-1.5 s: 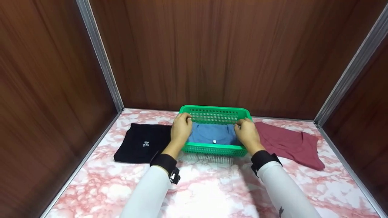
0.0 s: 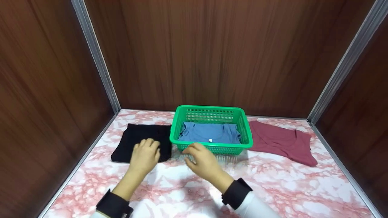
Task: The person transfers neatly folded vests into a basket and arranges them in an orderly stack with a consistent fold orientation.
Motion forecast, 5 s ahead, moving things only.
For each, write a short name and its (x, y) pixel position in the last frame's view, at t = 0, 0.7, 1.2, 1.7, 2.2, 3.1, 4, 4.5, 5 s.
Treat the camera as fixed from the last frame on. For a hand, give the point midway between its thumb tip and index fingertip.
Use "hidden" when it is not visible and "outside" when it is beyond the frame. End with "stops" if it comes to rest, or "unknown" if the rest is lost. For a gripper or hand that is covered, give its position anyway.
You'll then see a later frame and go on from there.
black folded vest: (144, 139) (144, 139) (144, 142) (143, 144) (144, 150) (145, 163) (148, 176) (158, 182) (177, 185)
left hand: (162, 145) (143, 151) (142, 153) (141, 156) (139, 164) (139, 180) (143, 195) (153, 202) (172, 205)
right hand: (187, 153) (168, 166) (164, 162) (165, 165) (167, 171) (171, 183) (175, 201) (186, 213) (205, 216)

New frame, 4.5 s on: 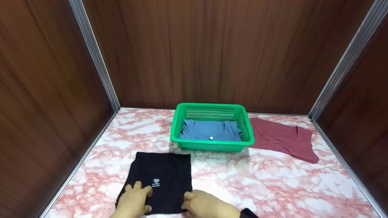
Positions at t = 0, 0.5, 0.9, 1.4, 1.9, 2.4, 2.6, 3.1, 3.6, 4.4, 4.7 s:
black folded vest: (159, 180) (178, 184) (197, 185) (209, 186) (213, 186) (213, 186) stops
left hand: (154, 200) (173, 203) (192, 204) (207, 205) (211, 206) (205, 196) (196, 186) (188, 182) stops
right hand: (188, 211) (207, 214) (225, 217) outside unknown

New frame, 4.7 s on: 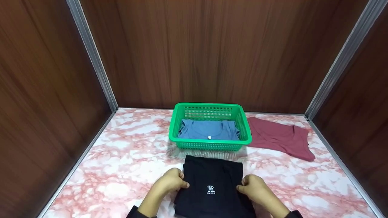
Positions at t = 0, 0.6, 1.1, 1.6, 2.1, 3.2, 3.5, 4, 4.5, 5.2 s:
black folded vest: (214, 187) (216, 185) (218, 182) (218, 177) (218, 171) (215, 158) (214, 156) (214, 152) (213, 148) (213, 141)
left hand: (187, 182) (190, 180) (191, 177) (190, 172) (189, 165) (187, 150) (187, 148) (187, 142) (185, 134) (186, 127)
right hand: (244, 186) (244, 181) (248, 177) (250, 172) (249, 165) (246, 148) (246, 145) (246, 141) (245, 137) (244, 131)

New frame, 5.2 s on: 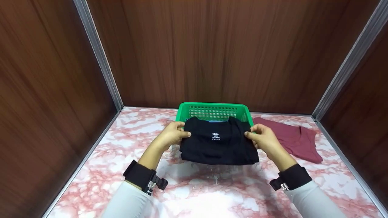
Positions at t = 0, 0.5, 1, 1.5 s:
black folded vest: (218, 142) (217, 136) (216, 131) (215, 127)
left hand: (190, 127) (192, 123) (192, 118) (192, 113)
right hand: (250, 132) (249, 127) (247, 122) (246, 118)

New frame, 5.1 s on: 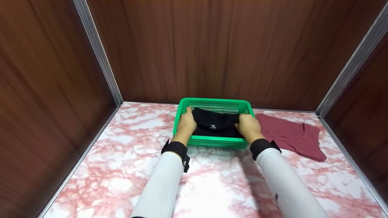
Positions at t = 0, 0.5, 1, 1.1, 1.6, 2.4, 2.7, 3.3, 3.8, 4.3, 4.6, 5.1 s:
left hand: (194, 112) (195, 113) (196, 117) (196, 118) (197, 121) (205, 117) (210, 123) (222, 144) (226, 160) (236, 170) (247, 171) (264, 164)
right hand: (241, 121) (241, 119) (242, 125) (242, 125) (242, 127) (237, 121) (233, 123) (233, 140) (236, 158) (244, 167) (256, 167) (277, 162)

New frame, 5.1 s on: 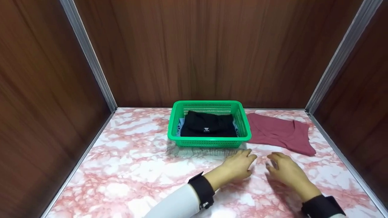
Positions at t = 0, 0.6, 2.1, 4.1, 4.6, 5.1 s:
dusty red folded vest: (279, 132) (279, 132) (281, 145) (277, 176) (268, 179) (251, 181)
left hand: (257, 162) (263, 149) (258, 160) (246, 196) (238, 204) (221, 206)
right hand: (269, 158) (284, 146) (300, 163) unknown

